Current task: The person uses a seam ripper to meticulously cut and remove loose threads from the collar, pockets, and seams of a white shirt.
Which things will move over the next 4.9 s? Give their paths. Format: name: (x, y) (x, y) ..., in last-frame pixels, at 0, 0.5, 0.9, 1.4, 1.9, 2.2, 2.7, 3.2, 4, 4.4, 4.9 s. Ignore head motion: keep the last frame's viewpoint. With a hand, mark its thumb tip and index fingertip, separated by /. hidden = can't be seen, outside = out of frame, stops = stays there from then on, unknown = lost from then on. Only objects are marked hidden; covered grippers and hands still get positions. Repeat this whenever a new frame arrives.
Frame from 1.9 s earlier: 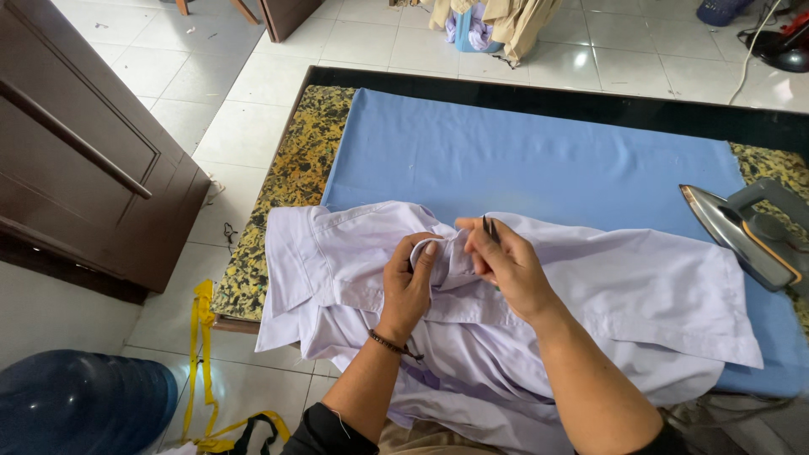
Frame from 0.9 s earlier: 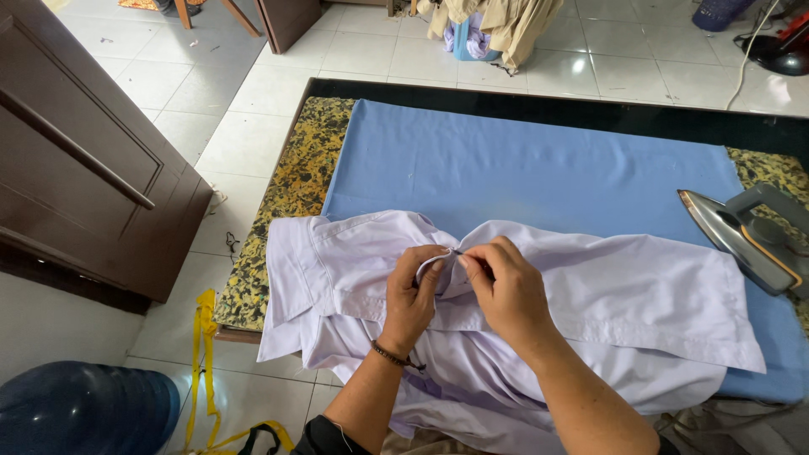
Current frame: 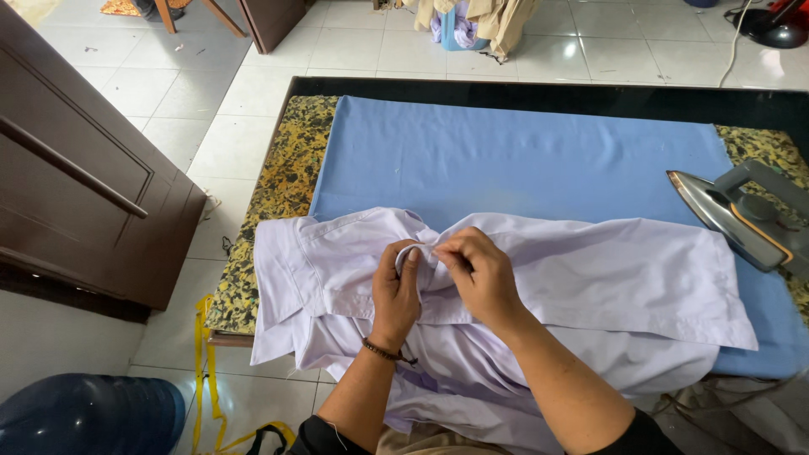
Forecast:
white shirt with green badge: (499, 303) (491, 307) (490, 307) (483, 305) (475, 303) (484, 284) (500, 263) (500, 269) (498, 246) (491, 244) (517, 266)
small black thread snips: (463, 262) (498, 262) (497, 254) hidden hidden hidden (681, 171) (705, 184) (750, 210) (747, 341) hidden
left hand: (412, 252)/(421, 247) (405, 248)/(415, 248) (403, 246)/(412, 246) (389, 242)/(367, 211) (297, 234)/(284, 236) (259, 159)/(261, 144) (322, 165)/(312, 133) (310, 245)/(321, 232) (278, 156)/(271, 129) (351, 316)/(328, 333) (307, 336)/(320, 323)
right hand: (436, 247)/(437, 249) (462, 254)/(467, 260) (466, 246)/(464, 259) (560, 270)/(564, 279) (673, 299)/(683, 297) (696, 194)/(707, 188) (657, 180)/(680, 163) outside (738, 209)/(740, 197) (697, 329)/(735, 362) outside

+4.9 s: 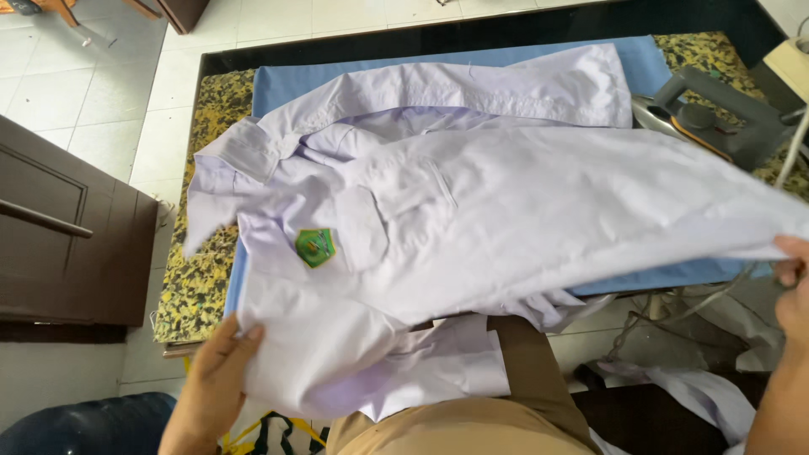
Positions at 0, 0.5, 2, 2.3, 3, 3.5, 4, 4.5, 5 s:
white shirt with green badge: (461, 215) (469, 208) (463, 203) (463, 198) (454, 213) (447, 200) stops
small black thread snips: hidden hidden hidden hidden hidden hidden (415, 278) (414, 259) (416, 264)
left hand: (255, 325)/(270, 309) (240, 348)/(240, 341) (292, 207)/(270, 181) (298, 277)/(272, 249) (316, 261)/(307, 238) (398, 277)/(387, 256) (386, 260)/(378, 264) stops
right hand: (785, 265)/(782, 248) (506, 236)/(491, 249) (640, 171)/(652, 160) (705, 121)/(704, 102) (637, 198)/(627, 185) (560, 212)/(548, 194) (419, 281)/(407, 266) (420, 264)/(424, 260) (418, 266)/(423, 262)

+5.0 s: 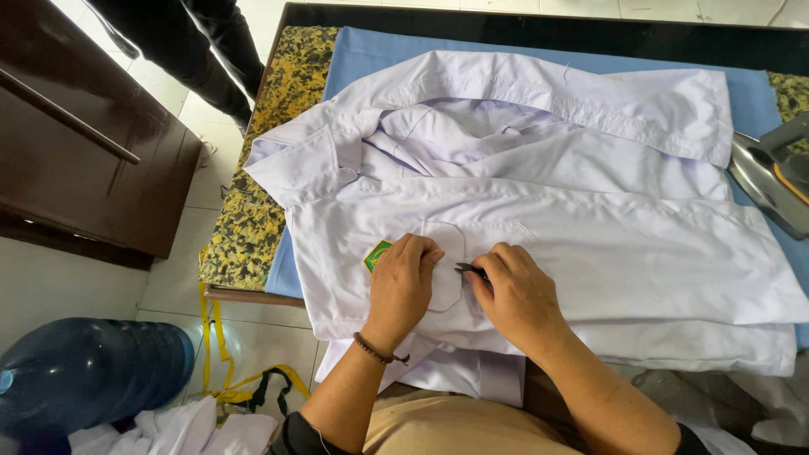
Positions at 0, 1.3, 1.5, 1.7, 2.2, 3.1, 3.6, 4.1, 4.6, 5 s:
small black thread snips: (471, 269) (479, 264) (481, 263) (483, 271) (467, 292) (485, 272) (464, 261) (488, 267) (514, 266) (515, 266)
left hand: (440, 253)/(431, 257) (447, 271)/(443, 270) (452, 275)/(443, 275) (447, 265)/(440, 268) (453, 271)/(442, 273) (394, 271)/(401, 277) (412, 276)/(420, 287) (407, 366)/(421, 372) (483, 401)/(484, 386) (457, 308)/(448, 286)
right hand: (473, 272)/(479, 269) (476, 265)/(482, 264) (475, 265)/(482, 263) (474, 276)/(481, 270) (471, 295)/(474, 293) (481, 277)/(488, 273) (462, 265)/(471, 263) (482, 270)/(488, 261) (490, 272)/(502, 251) (493, 259)/(504, 258)

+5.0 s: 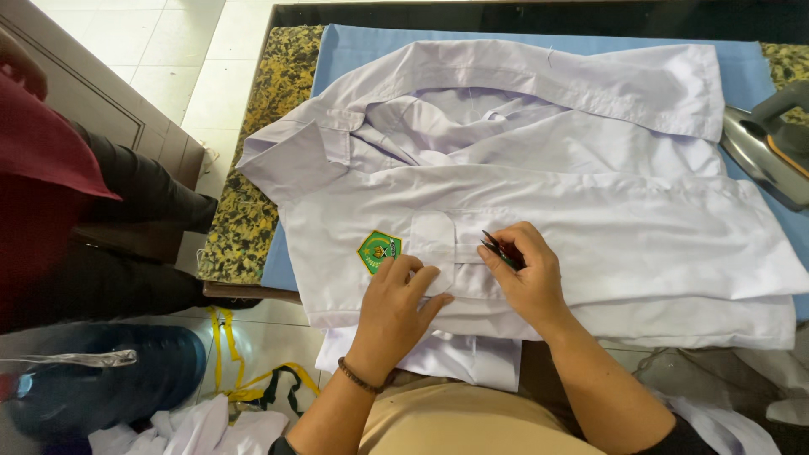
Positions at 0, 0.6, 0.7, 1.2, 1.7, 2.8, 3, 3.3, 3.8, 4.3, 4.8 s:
white shirt with green badge: (511, 196) (498, 197) (499, 197) (494, 194) (483, 198) (484, 203) (485, 204) (484, 205) (487, 206) (497, 197) (498, 195)
small black thread snips: (501, 250) (485, 257) (482, 256) (429, 254) (386, 271) (403, 276) (402, 278) (389, 280) (437, 261) (466, 249) (467, 246)
left hand: (446, 294)/(436, 273) (379, 281)/(381, 254) (379, 277)/(378, 248) (382, 250)/(377, 254) (359, 250)/(362, 260) (375, 273)/(372, 281) (374, 272)/(371, 279) (375, 273)/(372, 279) (332, 337)/(335, 326) (413, 248)/(422, 242) (427, 239)/(424, 239)
right hand: (479, 245)/(489, 242) (467, 259)/(475, 254) (463, 260)/(473, 251) (421, 261)/(423, 246) (383, 278)/(389, 270) (398, 283)/(406, 274) (396, 283)/(403, 277) (392, 284)/(400, 280) (428, 264)/(430, 256) (456, 253)/(466, 245) (457, 250)/(465, 243)

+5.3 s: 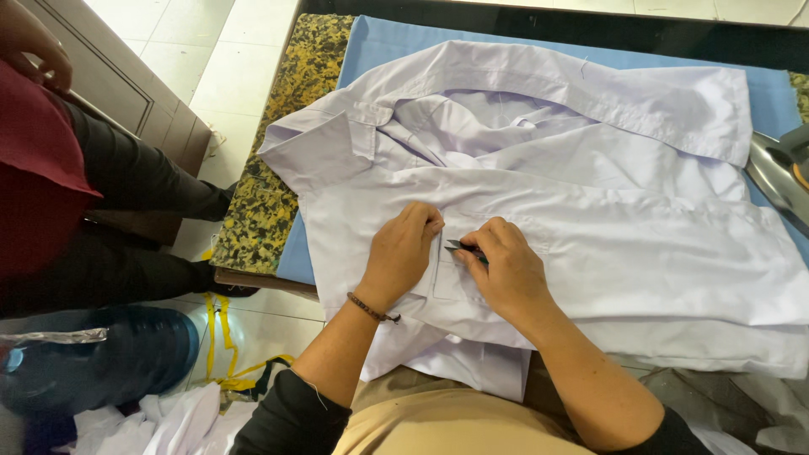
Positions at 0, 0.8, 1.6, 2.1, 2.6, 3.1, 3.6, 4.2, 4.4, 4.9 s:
small black thread snips: (466, 249) (459, 237) (502, 240) (495, 240) (455, 215) (469, 198) (458, 217) (473, 215) (485, 224) (485, 244)
left hand: (438, 222)/(434, 225) (430, 214)/(430, 221) (381, 266)/(373, 294) (475, 326)/(472, 297) (452, 282)/(438, 255) (442, 238)/(440, 223) (435, 202)/(427, 206) (434, 213)/(429, 214) (438, 218)/(434, 221) (464, 273)/(456, 262)
right hand: (460, 252)/(467, 245) (453, 240)/(461, 237) (494, 237)/(497, 236) (473, 250)/(475, 226) (445, 224)/(455, 214) (453, 207)/(460, 207) (452, 221)/(458, 211) (462, 216)/(469, 214) (473, 221)/(481, 218) (476, 248)/(484, 247)

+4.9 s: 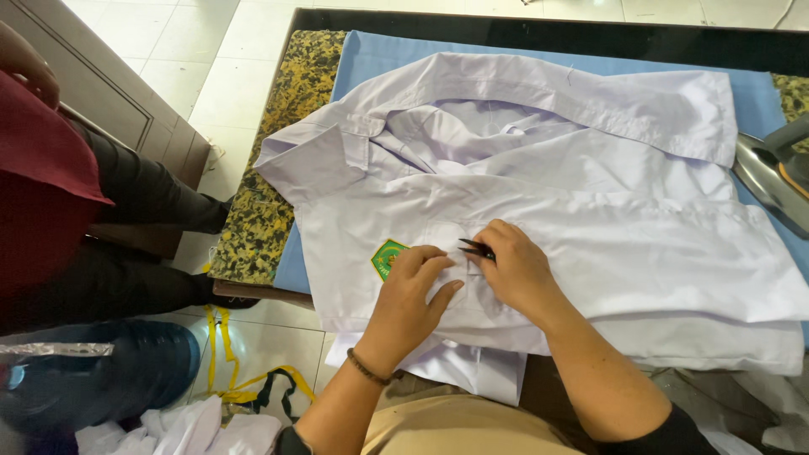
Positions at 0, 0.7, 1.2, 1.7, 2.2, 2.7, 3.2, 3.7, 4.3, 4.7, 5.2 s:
white shirt with green badge: (518, 209) (517, 207) (517, 211) (513, 210) (513, 210) (513, 210) (512, 205) (510, 206) (510, 207) (505, 217) (497, 211)
small black thread snips: (478, 249) (480, 241) (464, 249) (490, 241) (495, 233) (495, 247) (487, 234) (468, 234) (480, 243) (488, 255) (496, 269)
left hand: (456, 278)/(448, 267) (443, 242)/(443, 246) (449, 236)/(445, 246) (500, 379)/(489, 387) (408, 329)/(423, 308) (474, 292)/(459, 254) (433, 250)/(443, 234) (438, 236)/(439, 239) (445, 243)/(451, 248) (360, 198)/(368, 190) (355, 187)/(345, 166)
right hand: (468, 254)/(477, 252) (476, 242)/(471, 236) (467, 250)/(469, 249) (464, 254)/(475, 227) (475, 229)/(481, 239) (475, 245)/(480, 248) (459, 237)/(459, 246) (469, 240)/(466, 225) (472, 246)/(479, 241) (457, 233)/(450, 226) (510, 261)/(484, 237)

